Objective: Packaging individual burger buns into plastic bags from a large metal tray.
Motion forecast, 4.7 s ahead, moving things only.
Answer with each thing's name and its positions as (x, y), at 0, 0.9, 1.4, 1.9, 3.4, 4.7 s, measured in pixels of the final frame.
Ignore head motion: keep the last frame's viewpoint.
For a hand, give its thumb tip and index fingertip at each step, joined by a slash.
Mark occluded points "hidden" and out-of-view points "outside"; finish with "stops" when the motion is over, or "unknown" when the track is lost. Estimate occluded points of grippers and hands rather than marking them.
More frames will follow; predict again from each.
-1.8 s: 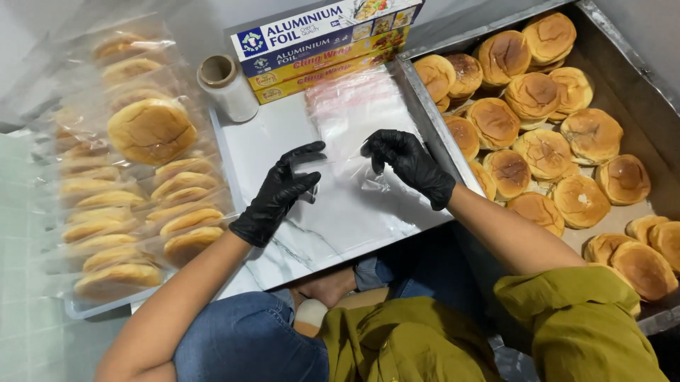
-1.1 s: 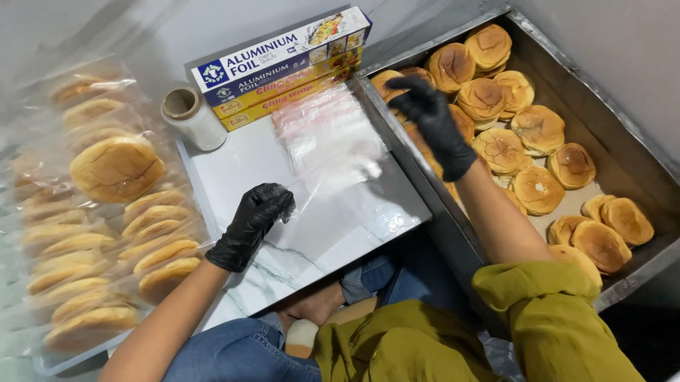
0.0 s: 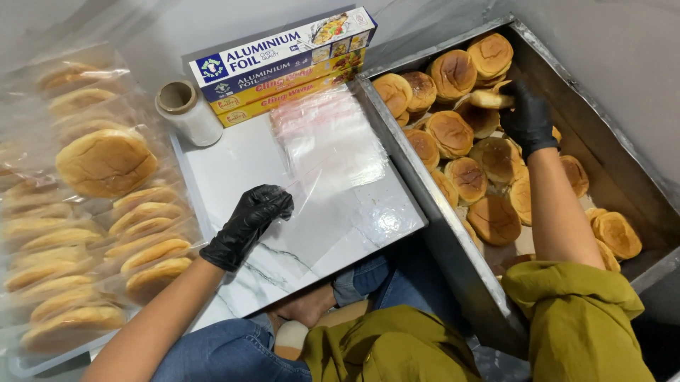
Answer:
golden burger bun: (490, 99) (325, 140) (285, 194) (280, 194) (265, 185) (272, 187)
clear plastic zip bag: (327, 202) (298, 230) (284, 264) (271, 266) (269, 257) (280, 256)
left hand: (281, 203)/(287, 196) (265, 195)/(272, 176) (271, 200)/(275, 211) (266, 198)/(263, 210) (255, 188)/(251, 207) (267, 205)/(261, 205)
right hand: (507, 108)/(506, 90) (337, 130)/(344, 99) (289, 184)/(276, 164) (304, 181)/(286, 153) (278, 221)/(279, 202) (280, 211)/(289, 208)

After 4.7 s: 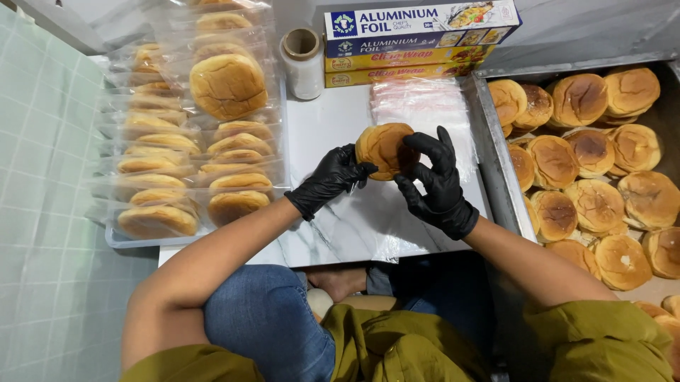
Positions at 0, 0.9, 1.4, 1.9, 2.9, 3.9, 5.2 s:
golden burger bun: (387, 151) (372, 131) (377, 139) (375, 133) (378, 139) (374, 131) (379, 132)
clear plastic zip bag: (369, 218) (372, 204) (371, 208) (372, 205) stops
left hand: (374, 167)/(367, 165) (362, 146)/(358, 143) (366, 153)/(365, 151) (367, 147)/(366, 144) (364, 143)/(360, 155) (360, 138)/(359, 147) (365, 147)/(364, 139)
right hand: (395, 175)/(403, 175) (393, 171)/(402, 175) (376, 186)/(374, 144) (383, 180)/(387, 133) (407, 157)/(406, 143) (393, 186)/(387, 175) (404, 165)/(400, 153)

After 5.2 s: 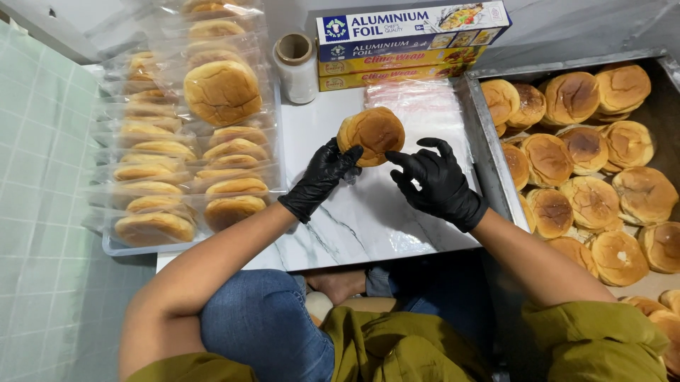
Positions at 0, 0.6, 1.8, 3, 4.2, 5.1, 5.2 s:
golden burger bun: (371, 136) (375, 141) (391, 166) (433, 120) (400, 143) (400, 173) (399, 175)
clear plastic zip bag: (369, 207) (372, 209) (377, 217) (386, 201) (395, 203) stops
left hand: (357, 151)/(356, 142) (364, 155)/(361, 148) (377, 179)/(376, 166) (370, 174)/(367, 140) (374, 177)/(374, 179) (368, 167)/(362, 167) (368, 168)/(363, 168)
right hand: (396, 168)/(392, 156) (390, 190)/(395, 185) (396, 181)/(405, 123) (436, 120)/(452, 96) (428, 159)/(418, 114) (406, 166)/(400, 131) (406, 165)/(401, 138)

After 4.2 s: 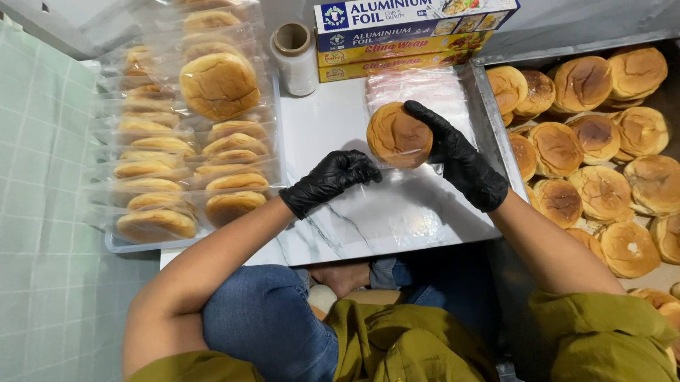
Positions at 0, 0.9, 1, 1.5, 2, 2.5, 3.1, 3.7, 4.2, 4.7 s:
golden burger bun: (399, 135) (400, 165) (399, 168) (394, 185) (397, 173) (397, 174) (395, 160) (392, 181) (389, 168) (390, 170)
clear plastic zip bag: (395, 196) (394, 194) (394, 194) (391, 195) (393, 183) (392, 181) (387, 170) (390, 173) (386, 167) (390, 162)
left hand: (373, 171)/(374, 173) (367, 160)/(361, 160) (367, 161)/(362, 161) (367, 154)/(361, 157) (370, 163)/(370, 149) (378, 187)/(378, 169) (368, 167)/(374, 155) (377, 185)/(378, 149) (371, 172)/(370, 145) (362, 154)/(368, 146)
right hand: (428, 150)/(419, 104) (406, 159)/(400, 123) (406, 157)/(400, 129) (399, 171)/(391, 152) (408, 156)/(402, 136) (406, 144)/(398, 138) (403, 158)/(405, 125) (399, 152)/(400, 135) (402, 151)/(410, 130) (397, 162)/(406, 130)

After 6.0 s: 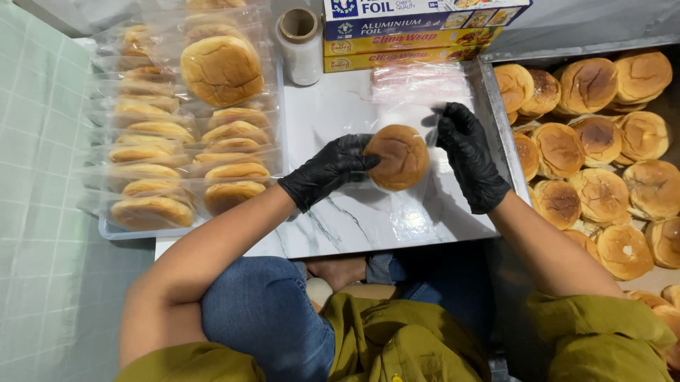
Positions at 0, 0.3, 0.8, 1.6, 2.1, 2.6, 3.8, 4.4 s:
golden burger bun: (396, 157) (394, 152) (401, 145) (405, 148) (396, 138) (404, 141) (389, 141) (404, 124)
clear plastic zip bag: (396, 146) (393, 141) (401, 137) (401, 139) (396, 127) (402, 133) (391, 128) (405, 111)
left hand: (376, 161)/(375, 141) (379, 155)/(376, 134) (366, 142)/(370, 130) (377, 149)/(376, 123) (371, 148)/(369, 128) (367, 133)/(376, 124) (355, 124)/(358, 123) (363, 139)/(366, 146)
right hand: (440, 117)/(436, 105) (428, 122)/(437, 114) (442, 122)/(444, 117) (451, 120)/(451, 118) (438, 120)/(440, 116) (442, 121)/(447, 125) (429, 124)/(425, 120) (420, 119)/(429, 111)

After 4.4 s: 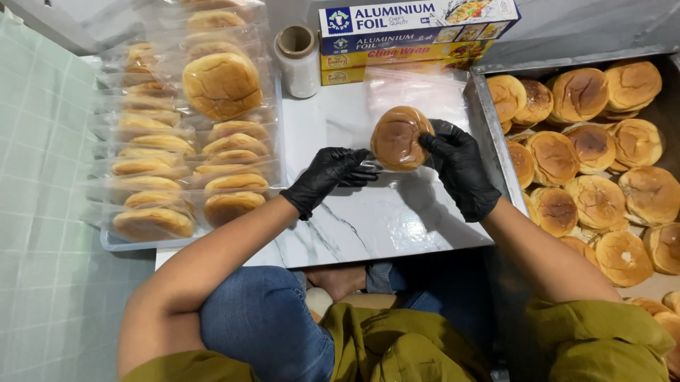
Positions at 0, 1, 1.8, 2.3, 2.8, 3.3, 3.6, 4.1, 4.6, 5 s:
golden burger bun: (402, 138) (398, 157) (396, 169) (385, 147) (389, 157) (394, 157) (396, 158) (391, 164) (385, 159) (385, 162)
clear plastic zip bag: (402, 125) (396, 147) (397, 155) (383, 135) (387, 144) (390, 147) (392, 147) (389, 158) (386, 153) (385, 154)
left hand: (362, 153)/(365, 159) (383, 178)/(379, 144) (380, 178)/(378, 155) (366, 157)/(362, 139) (370, 161)/(368, 144) (366, 141)/(374, 140) (361, 145)/(366, 142) (359, 143)/(359, 138) (358, 127)/(350, 124) (353, 131)/(353, 131)
right hand: (416, 132)/(425, 126) (437, 134)/(427, 124) (452, 127)/(447, 117) (409, 184)/(410, 130) (413, 142)/(411, 131) (428, 130)/(423, 130) (433, 131)/(430, 130) (428, 136)/(427, 134) (437, 129)/(438, 124) (442, 126)/(441, 125)

